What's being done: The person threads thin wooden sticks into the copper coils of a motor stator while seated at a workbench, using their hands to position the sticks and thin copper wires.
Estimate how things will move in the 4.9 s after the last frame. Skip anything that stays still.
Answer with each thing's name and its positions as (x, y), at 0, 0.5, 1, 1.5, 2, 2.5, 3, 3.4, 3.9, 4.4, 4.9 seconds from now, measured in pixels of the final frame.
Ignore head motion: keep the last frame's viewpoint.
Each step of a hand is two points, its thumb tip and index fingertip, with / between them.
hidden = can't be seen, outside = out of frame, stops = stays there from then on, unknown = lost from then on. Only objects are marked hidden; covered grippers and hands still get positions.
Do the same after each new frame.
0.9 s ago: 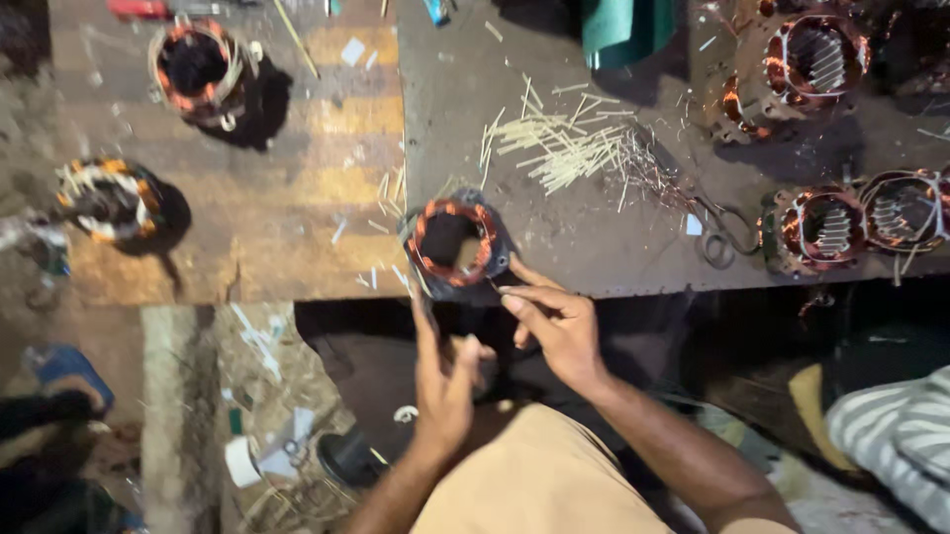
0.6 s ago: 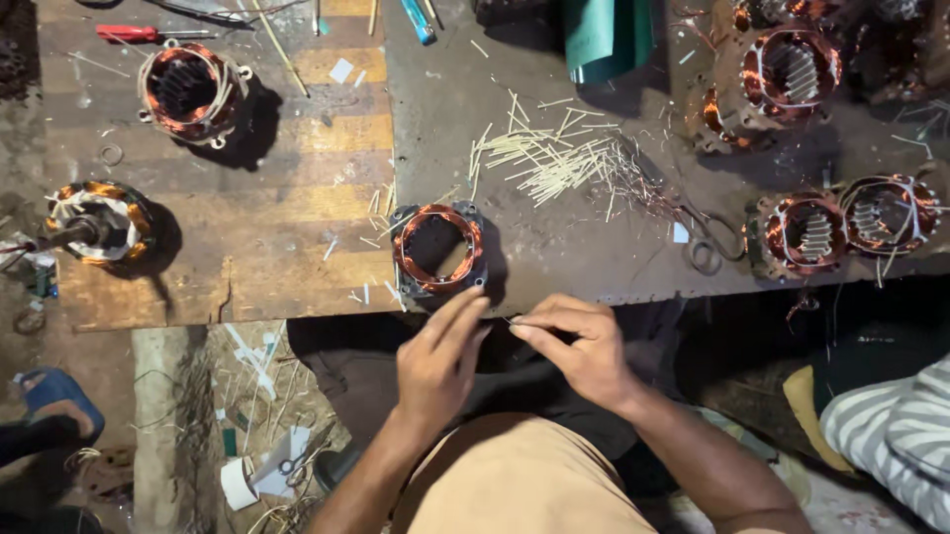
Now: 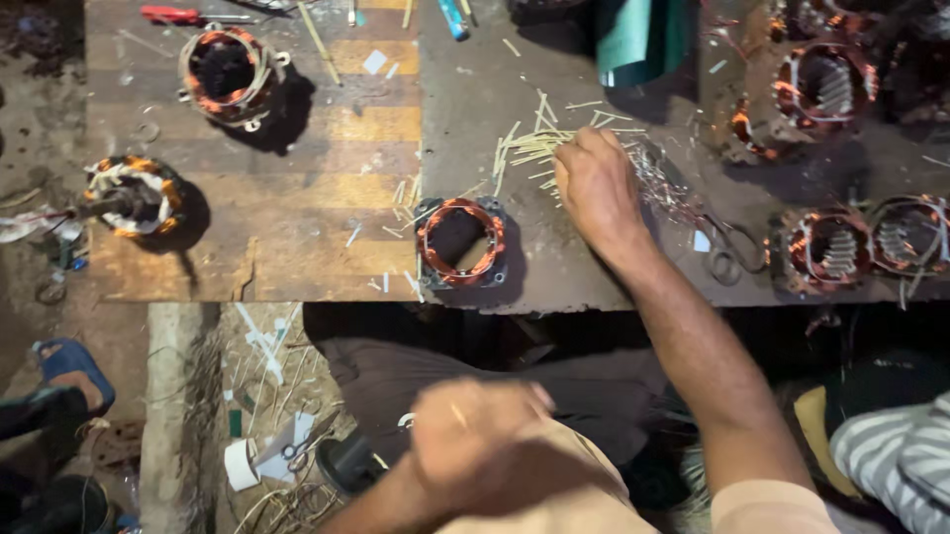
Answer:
thin pale stick: hidden (582, 236) (609, 313) (611, 323) (613, 320) (605, 326) (557, 317) (504, 301) (471, 302) (468, 291) hidden
left hand: (517, 425)/(537, 413) (515, 306)/(514, 296) (547, 334)/(550, 320) (541, 335)/(546, 324) (540, 331)/(546, 322) (544, 333)/(549, 322) (530, 319)/(531, 309) (551, 353)/(565, 340) (451, 334)/(412, 287) (480, 308)/(478, 296) (504, 293)/(513, 273)
right hand: (552, 160)/(554, 155) (584, 255)/(592, 216) (612, 318)/(641, 292) (610, 329)/(639, 305) (613, 323)/(634, 301) (610, 329)/(636, 308) (567, 322)/(590, 290) (529, 313)/(532, 288) (503, 304)/(501, 279) (545, 309)/(551, 305) (567, 272)/(565, 247)

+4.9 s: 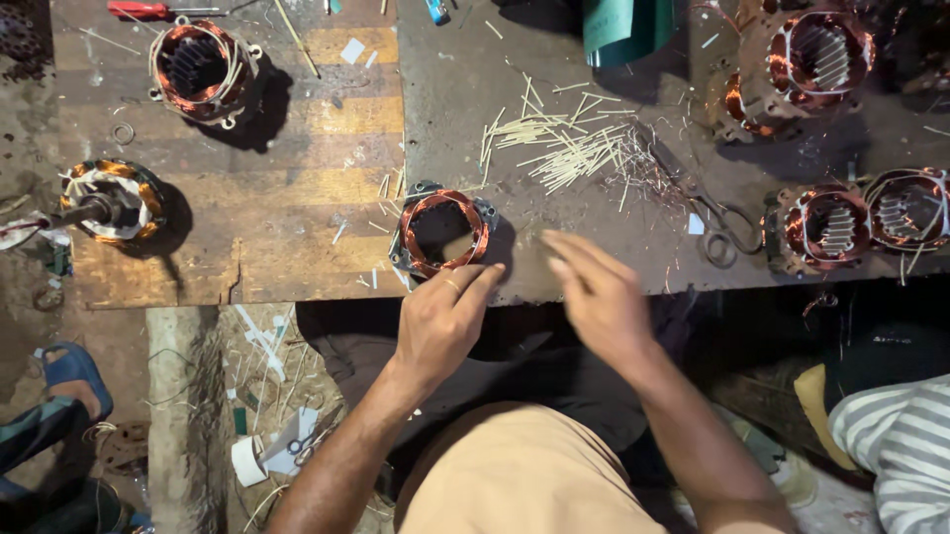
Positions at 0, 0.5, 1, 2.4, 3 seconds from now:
right hand: (554, 262)/(550, 237) (575, 302)/(576, 300) (519, 286)/(524, 272) (525, 279)/(527, 269) (507, 311)/(509, 300)

